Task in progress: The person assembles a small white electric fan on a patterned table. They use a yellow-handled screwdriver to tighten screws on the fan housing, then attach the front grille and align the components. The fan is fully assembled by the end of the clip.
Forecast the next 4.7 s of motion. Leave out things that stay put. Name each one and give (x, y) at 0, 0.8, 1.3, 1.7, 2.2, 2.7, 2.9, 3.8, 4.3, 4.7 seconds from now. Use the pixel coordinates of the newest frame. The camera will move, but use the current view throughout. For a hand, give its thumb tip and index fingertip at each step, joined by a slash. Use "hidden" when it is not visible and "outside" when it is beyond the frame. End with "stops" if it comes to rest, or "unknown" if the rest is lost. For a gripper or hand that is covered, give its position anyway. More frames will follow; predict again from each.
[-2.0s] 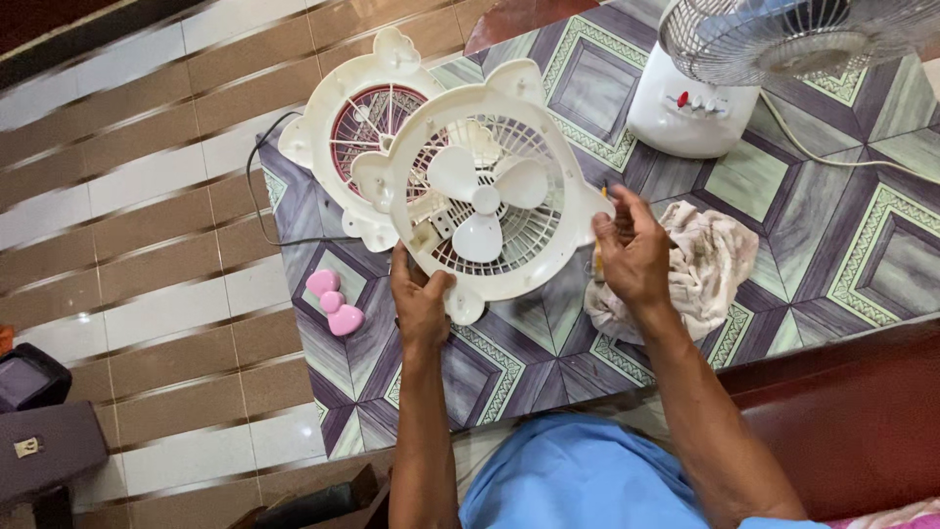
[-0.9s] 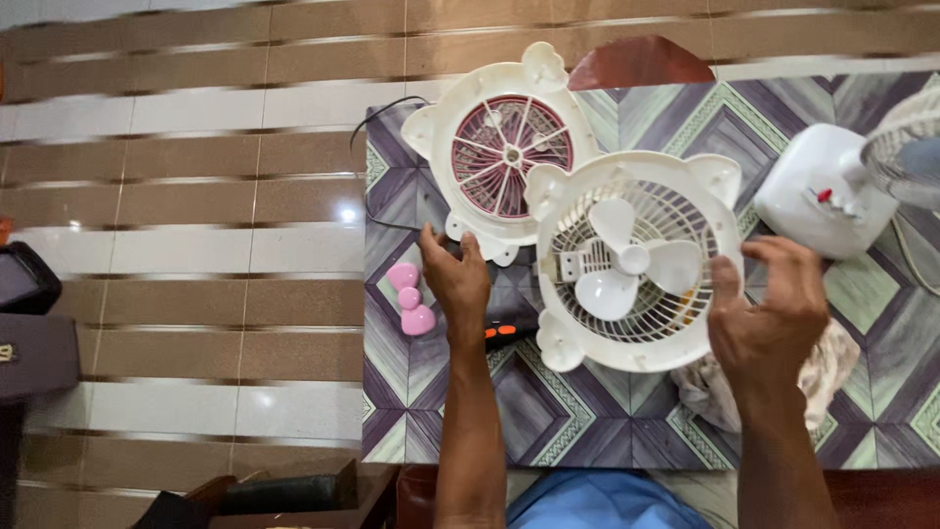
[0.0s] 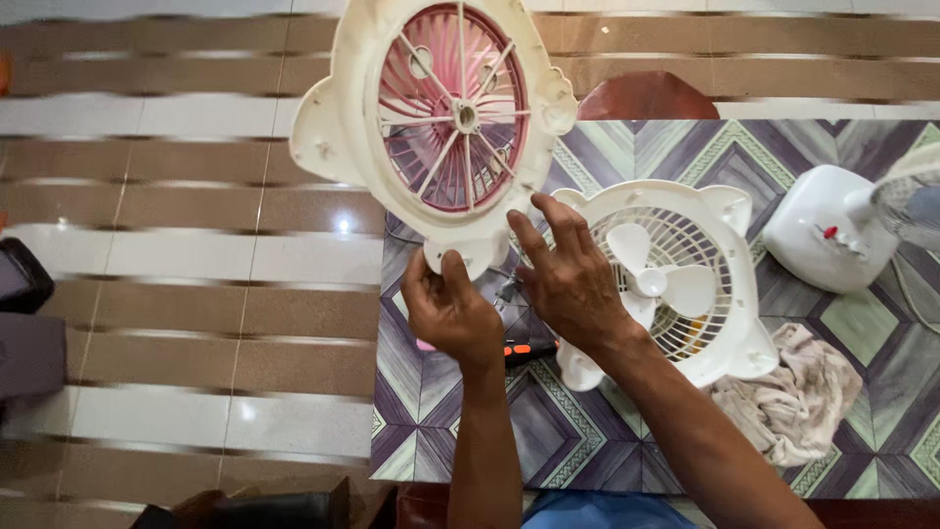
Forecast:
white and pink cat-shaped front grille: (458, 113) (693, 246) (675, 304) (666, 313) (679, 251) (701, 220) (690, 243) (674, 272) stops
left hand: (448, 253)/(426, 243) (549, 277)/(511, 235) (540, 293)/(511, 253) (541, 281)/(519, 238) (555, 246)/(526, 186) (545, 261)/(550, 234) (537, 287)/(542, 263) (548, 327)/(544, 305) stops
right hand: (523, 273)/(516, 212) (794, 342)/(782, 307) (769, 366)/(747, 334) (749, 378)/(755, 339) (793, 343)/(782, 312) (798, 323)/(788, 303) (788, 337)/(785, 319) (772, 357)/(769, 328) (776, 359)/(767, 326) (779, 354)/(774, 320)

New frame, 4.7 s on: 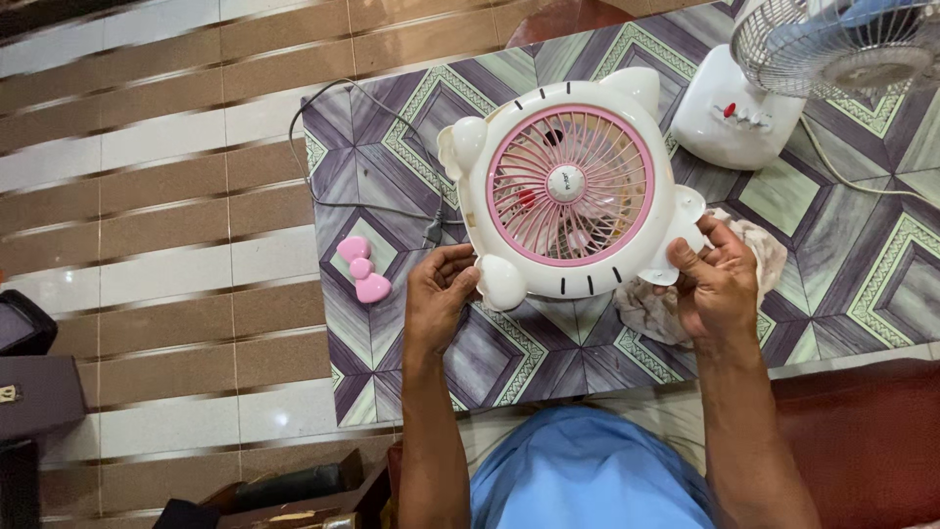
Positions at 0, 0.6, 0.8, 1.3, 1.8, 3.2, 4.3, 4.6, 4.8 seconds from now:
white rear fan housing with blades: (558, 197) (554, 189) (553, 190) (549, 191) (554, 185) (550, 177) (545, 179) stops
white and pink cat-shaped front grille: (568, 185) (563, 178) (556, 178) (552, 179) (547, 172) (542, 154) stops
left hand: (476, 267)/(475, 247) (478, 266)/(475, 244) (477, 267)/(473, 245) (475, 269)/(468, 237) (521, 286)/(472, 228) (480, 246)/(453, 208) (498, 272)/(464, 215) (498, 280)/(466, 231) (496, 274)/(461, 227)
right hand: (676, 238)/(676, 210) (678, 219)/(676, 206) (664, 220)/(668, 200) (668, 217)/(680, 193) (663, 220)/(666, 208) (667, 210)/(664, 168) (638, 229)/(660, 176) (640, 221)/(658, 174) (640, 216)/(661, 167)

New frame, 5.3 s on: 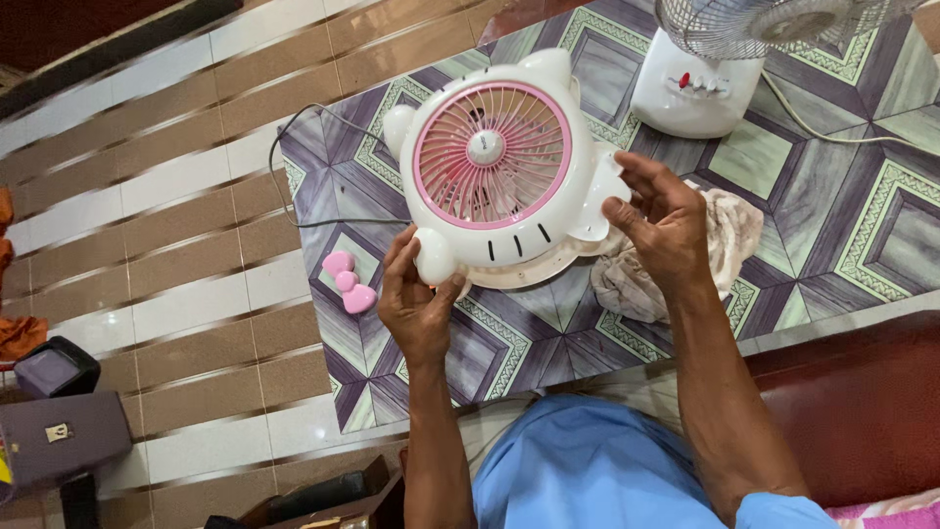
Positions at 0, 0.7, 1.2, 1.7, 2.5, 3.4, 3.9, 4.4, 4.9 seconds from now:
white and pink cat-shaped front grille: (491, 153) (481, 123) (479, 162) (490, 175) (483, 168) (490, 175) (493, 182) (495, 188) (501, 190)
left hand: (462, 273)/(418, 237) (452, 261)/(402, 222) (464, 282)/(424, 251) (474, 293)/(444, 264) (467, 293)/(433, 266) (469, 291)/(439, 262) (468, 297)/(441, 267) (464, 297)/(438, 265) (465, 289)/(416, 250)
right hand: (602, 202)/(619, 153) (604, 184)/(616, 140) (592, 213)/(601, 172) (597, 224)/(602, 184) (600, 243)/(604, 186) (606, 236)/(598, 184) (604, 250)/(618, 179) (602, 240)/(610, 196) (607, 236)/(610, 204)

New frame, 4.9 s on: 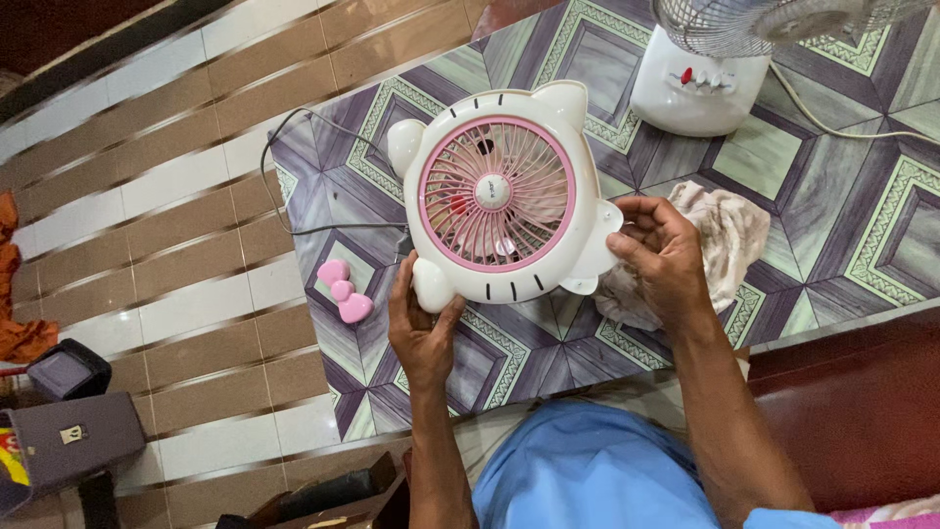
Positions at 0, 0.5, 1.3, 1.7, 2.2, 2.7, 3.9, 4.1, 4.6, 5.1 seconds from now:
white rear fan housing with blades: (498, 197) (495, 192) (494, 175) (497, 178) (508, 179) (515, 192) (529, 195) (529, 196) (546, 195) (534, 197)
white and pink cat-shaped front grille: (495, 193) (490, 180) (480, 125) (485, 130) (500, 151) (515, 180) (536, 189) (538, 191) (559, 191) (540, 191)
left hand: (461, 297)/(408, 258) (444, 284)/(406, 255) (380, 194)/(392, 174) (401, 218)/(392, 188) (445, 279)/(414, 241) (498, 310)/(440, 276) (499, 318)/(452, 277) (505, 319)/(452, 279) (518, 320)/(466, 282) (508, 316)/(457, 279)
right hand: (609, 238)/(612, 203) (608, 222)/(606, 191) (611, 100)/(596, 117) (628, 121)/(592, 129) (625, 184)/(625, 151) (631, 204)/(639, 180) (652, 220)/(657, 190) (653, 225)/(658, 193) (670, 225)/(670, 194) (663, 220)/(665, 196)

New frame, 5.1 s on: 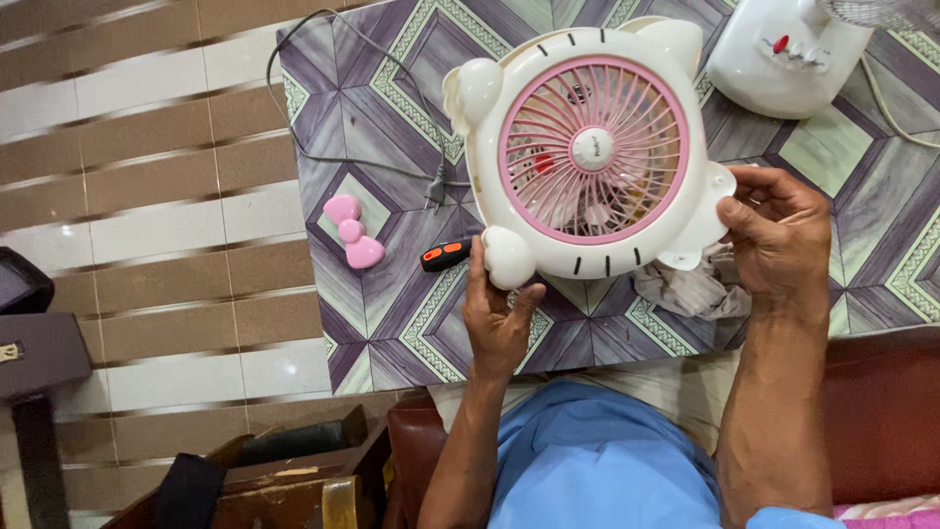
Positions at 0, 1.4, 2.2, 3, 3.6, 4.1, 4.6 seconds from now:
white rear fan housing with blades: (580, 156) (576, 154) (581, 155) (565, 177) (577, 184) (580, 187) (565, 174)
white and pink cat-shaped front grille: (592, 150) (569, 154) (572, 158) (564, 173) (574, 180) (578, 180) (561, 150)
left hand: (536, 286)/(479, 238) (515, 275)/(468, 241) (499, 270)/(459, 234) (449, 77)/(459, 60) (468, 83)/(482, 91) (485, 87)/(495, 91) (459, 97)/(471, 104)
right hand: (723, 202)/(729, 175) (704, 208)/(703, 180) (707, 186)/(682, 188) (677, 76)/(665, 69) (678, 76)/(670, 48) (682, 66)/(664, 55) (691, 116)/(675, 75)

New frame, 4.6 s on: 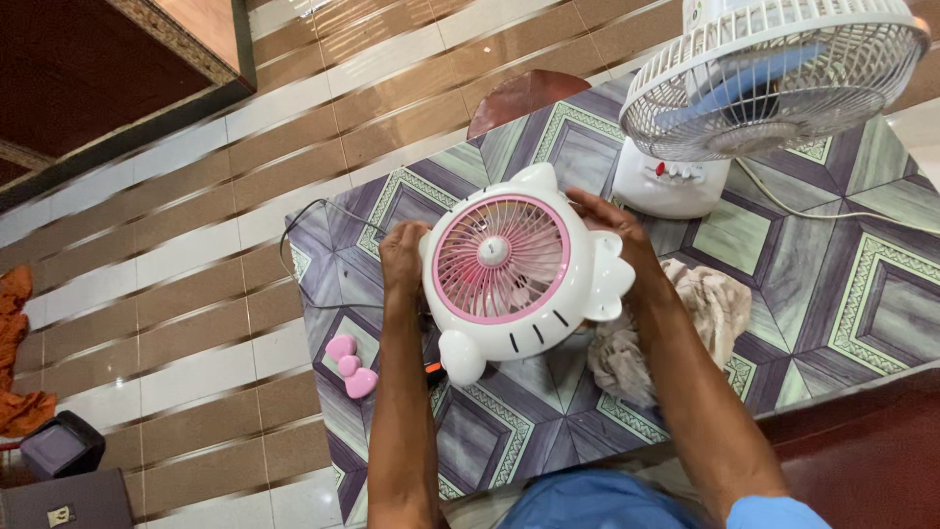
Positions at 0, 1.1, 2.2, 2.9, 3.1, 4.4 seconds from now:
white rear fan housing with blades: (507, 275) (500, 273) (494, 255) (491, 222) (482, 207) (486, 239)
white and pink cat-shaped front grille: (499, 257) (484, 227) (474, 193) (473, 158) (470, 155) (463, 164)
left hand: (418, 226)/(428, 230) (439, 257)/(442, 253) (395, 264)/(421, 245) (384, 240)/(412, 215) (386, 230)/(418, 210) (473, 257)/(479, 234)
right hand: (584, 223)/(570, 194) (553, 237)/(559, 189) (534, 192)/(542, 164) (543, 144)/(532, 132) (528, 134)/(519, 127) (441, 215)/(487, 150)

